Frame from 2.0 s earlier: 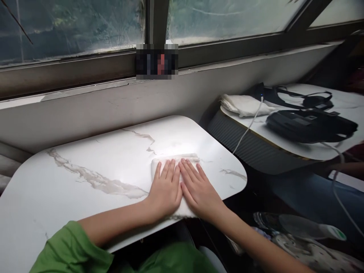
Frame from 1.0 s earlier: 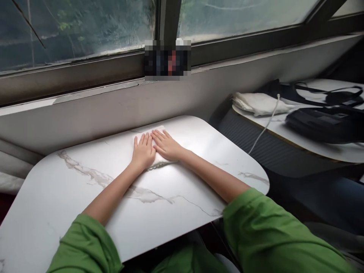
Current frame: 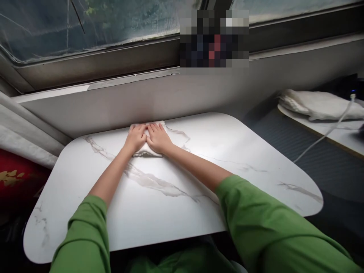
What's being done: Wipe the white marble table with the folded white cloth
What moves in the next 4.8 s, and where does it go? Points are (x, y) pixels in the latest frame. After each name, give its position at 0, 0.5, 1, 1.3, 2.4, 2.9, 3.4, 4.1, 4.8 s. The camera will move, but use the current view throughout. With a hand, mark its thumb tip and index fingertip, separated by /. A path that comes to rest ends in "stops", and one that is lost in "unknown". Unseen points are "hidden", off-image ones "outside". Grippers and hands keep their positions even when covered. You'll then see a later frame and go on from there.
folded white cloth: (147, 139) (144, 160) (135, 200) (114, 154) (70, 213) (85, 152) (76, 187) (94, 180) (106, 148)
left hand: (143, 134)/(148, 128) (139, 153)/(143, 142) (128, 192)/(134, 175) (108, 148)/(114, 143) (63, 203)/(69, 185) (81, 146)/(86, 140) (70, 177)/(76, 167) (88, 172)/(93, 161) (101, 139)/(105, 135)
right hand: (146, 137)/(147, 127) (144, 156)/(144, 142) (133, 192)/(131, 170) (113, 152)/(113, 139) (64, 211)/(66, 188) (81, 149)/(84, 139) (69, 184)/(73, 167) (89, 176)/(92, 161) (103, 144)/(104, 134)

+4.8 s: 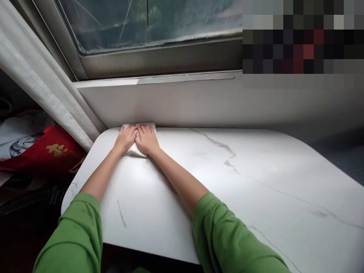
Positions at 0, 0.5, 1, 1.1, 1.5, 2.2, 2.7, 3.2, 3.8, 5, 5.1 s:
folded white cloth: (138, 140) (152, 195) (167, 189) (168, 165) (173, 137) (206, 198) (217, 158) (222, 148) (285, 209) outside outside
left hand: (136, 131)/(139, 128) (152, 186)/(153, 169) (168, 174)/(168, 162) (166, 154)/(167, 148) (173, 124)/(173, 128) (218, 195)/(204, 171) (214, 149)/(214, 140) (222, 143)/(221, 133) (289, 204)/(280, 178) outside outside/(361, 193)
right hand: (136, 136)/(138, 126) (150, 192)/(149, 171) (167, 180)/(165, 162) (167, 160)/(166, 147) (173, 130)/(172, 125) (208, 192)/(201, 169) (219, 151)/(212, 139) (226, 144)/(220, 133) (287, 198)/(279, 170) outside/(348, 198) outside/(338, 183)

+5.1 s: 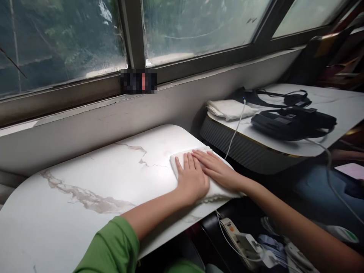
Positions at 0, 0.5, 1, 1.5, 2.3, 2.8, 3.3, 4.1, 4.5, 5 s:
folded white cloth: (202, 174) (178, 135) (191, 150) (192, 185) (155, 154) (145, 229) (121, 161) (114, 227) (98, 192) (90, 170)
left hand: (205, 171)/(195, 156) (177, 132)/(174, 125) (191, 148)/(187, 138) (195, 183)/(190, 165) (152, 151)/(151, 142) (145, 225)/(141, 198) (117, 153)/(117, 147) (110, 217)/(111, 196) (93, 186)/(96, 174) (85, 167)/(87, 160)
right hand: (200, 166)/(189, 154) (176, 129)/(171, 125) (190, 145)/(184, 137) (193, 176)/(183, 160) (153, 148)/(150, 140) (150, 223)/(139, 195) (119, 158)/(117, 148) (113, 223)/(107, 198) (95, 188)/(93, 175) (88, 169)/(86, 160)

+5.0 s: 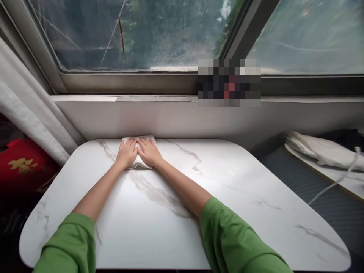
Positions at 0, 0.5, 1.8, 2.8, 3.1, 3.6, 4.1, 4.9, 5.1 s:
folded white cloth: (138, 152) (123, 239) (69, 230) (132, 229) (151, 207) (142, 151) (164, 198) (163, 150) (165, 151)
left hand: (135, 148)/(137, 142) (120, 231)/(123, 204) (60, 228)/(69, 200) (128, 220)/(127, 193) (148, 201)/(146, 181) (140, 148)/(140, 139) (161, 195)/(158, 176) (163, 146)/(163, 139) (164, 150)/(163, 141)
right hand: (138, 150)/(137, 142) (124, 237)/(117, 207) (59, 236)/(64, 203) (130, 227)/(122, 199) (151, 201)/(142, 180) (142, 148)/(141, 138) (165, 198)/(159, 177) (165, 147)/(163, 137) (166, 151)/(164, 141)

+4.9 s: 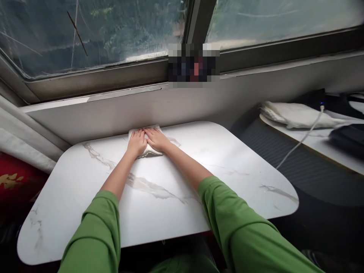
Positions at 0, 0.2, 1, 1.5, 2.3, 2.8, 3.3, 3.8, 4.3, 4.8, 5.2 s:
folded white cloth: (146, 142) (147, 143) (173, 168) (175, 136) (220, 197) (204, 141) (207, 146) (244, 197) (216, 137) (220, 139) (264, 182)
left hand: (144, 138)/(144, 131) (145, 142)/(144, 134) (172, 164)/(171, 150) (174, 135)/(173, 127) (227, 196)/(215, 173) (206, 136)/(202, 129) (207, 142)/(202, 133) (252, 199)/(240, 175) (216, 133)/(212, 126) (222, 136)/(217, 127) (275, 181)/(261, 160)
right hand: (147, 139)/(144, 130) (148, 142)/(145, 133) (174, 159)/(168, 149) (177, 132)/(170, 127) (227, 191)/(211, 172) (207, 136)/(199, 129) (209, 141)/(199, 133) (251, 194)/(234, 171) (216, 132)/(208, 126) (223, 135)/(213, 126) (270, 178)/(259, 156)

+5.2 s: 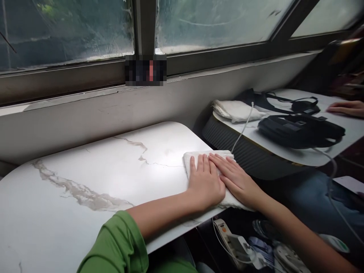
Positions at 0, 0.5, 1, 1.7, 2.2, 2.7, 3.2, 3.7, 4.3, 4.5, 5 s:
folded white cloth: (215, 179) (190, 150) (170, 133) (157, 197) (130, 144) (120, 229) (100, 163) (97, 174) (84, 186) (73, 170) (73, 209)
left hand: (222, 176)/(212, 158) (191, 146)/(187, 136) (168, 131)/(167, 123) (160, 197)/(158, 176) (127, 142)/(129, 134) (119, 226)/(120, 201) (96, 160)/(98, 150) (94, 172)/(95, 159) (80, 182)/(84, 167) (67, 166)/(73, 157) (67, 204)/(72, 186)
right hand: (220, 174)/(209, 156) (192, 146)/(183, 135) (171, 130)/(166, 123) (161, 194)/(151, 173) (131, 141)/(127, 132) (122, 221)/(112, 198) (99, 161)/(97, 150) (96, 172)/(95, 158) (81, 183)/(81, 168) (71, 168)/(72, 156) (69, 206)/(68, 185)

